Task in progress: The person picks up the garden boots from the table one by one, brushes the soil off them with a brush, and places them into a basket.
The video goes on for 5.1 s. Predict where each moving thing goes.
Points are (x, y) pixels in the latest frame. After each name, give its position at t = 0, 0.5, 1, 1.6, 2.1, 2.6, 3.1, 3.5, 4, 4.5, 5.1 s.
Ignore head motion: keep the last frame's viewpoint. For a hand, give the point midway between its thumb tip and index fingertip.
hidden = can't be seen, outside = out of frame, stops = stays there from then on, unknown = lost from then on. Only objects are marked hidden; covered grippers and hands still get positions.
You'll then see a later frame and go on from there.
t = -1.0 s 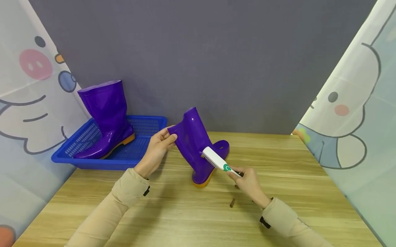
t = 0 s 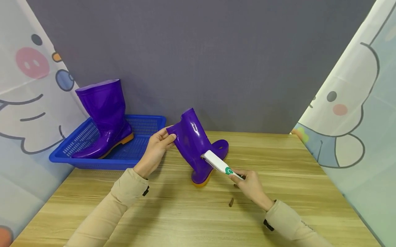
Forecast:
white and green scrub brush: (222, 166) (224, 166) (226, 168) (228, 166) (222, 156) (225, 168) (228, 159) (221, 160) (231, 167) (236, 166) hidden
left hand: (175, 131) (174, 132) (174, 132) (174, 131) (177, 131) (176, 130) (176, 131) (176, 131) (177, 131) (184, 134) unknown
right hand: (231, 177) (233, 179) (236, 180) (239, 178) (230, 168) (233, 180) (237, 171) (229, 171) (240, 178) (246, 178) unknown

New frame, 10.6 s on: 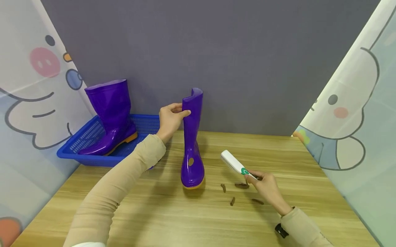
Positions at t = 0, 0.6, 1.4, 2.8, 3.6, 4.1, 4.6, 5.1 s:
white and green scrub brush: (239, 167) (239, 167) (232, 170) (211, 170) (211, 168) (214, 175) (213, 168) (216, 176)
left hand: (186, 107) (190, 108) (192, 118) (186, 119) stops
right hand: (247, 178) (248, 179) (240, 180) (219, 182) (219, 179) (222, 186) (222, 181) (224, 187)

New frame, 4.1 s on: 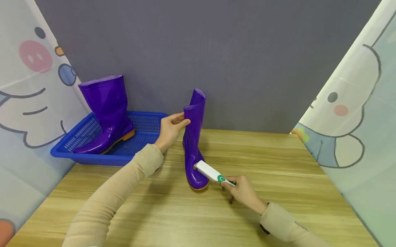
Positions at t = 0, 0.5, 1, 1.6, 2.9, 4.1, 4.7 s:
white and green scrub brush: (214, 174) (213, 167) (216, 175) (211, 170) (218, 177) (222, 177) (215, 175)
right hand: (222, 186) (222, 180) (224, 186) (220, 181) (228, 188) (231, 186) (225, 186)

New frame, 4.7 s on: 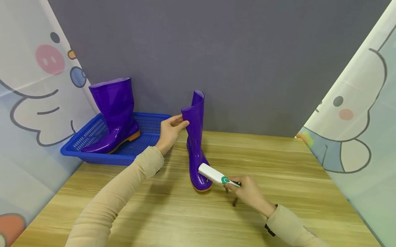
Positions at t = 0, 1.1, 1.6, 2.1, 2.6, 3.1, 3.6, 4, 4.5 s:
purple rubber boot: (196, 144) (202, 141) (204, 147) (205, 148) (207, 151) (207, 151) (203, 146) stops
white and green scrub brush: (218, 176) (245, 179) (243, 179) (242, 180) (240, 180) (240, 181) (237, 175) (232, 162) (221, 130)
left hand: (186, 118) (198, 107) (193, 118) (194, 120) (203, 127) (214, 135) (200, 117) (191, 112) (191, 117)
right hand: (228, 187) (255, 189) (255, 189) (253, 191) (251, 190) (251, 191) (246, 186) (241, 172) (228, 142)

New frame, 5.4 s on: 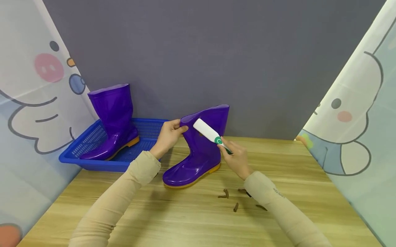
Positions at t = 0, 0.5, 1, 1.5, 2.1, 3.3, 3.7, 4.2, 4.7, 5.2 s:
white and green scrub brush: (212, 135) (217, 141) (222, 145) (218, 140) (224, 143) (223, 142) (221, 141) (222, 141) (219, 145) (222, 146)
right hand: (219, 144) (225, 150) (229, 153) (226, 148) (233, 152) (232, 150) (230, 148) (231, 150) (228, 151) (232, 153)

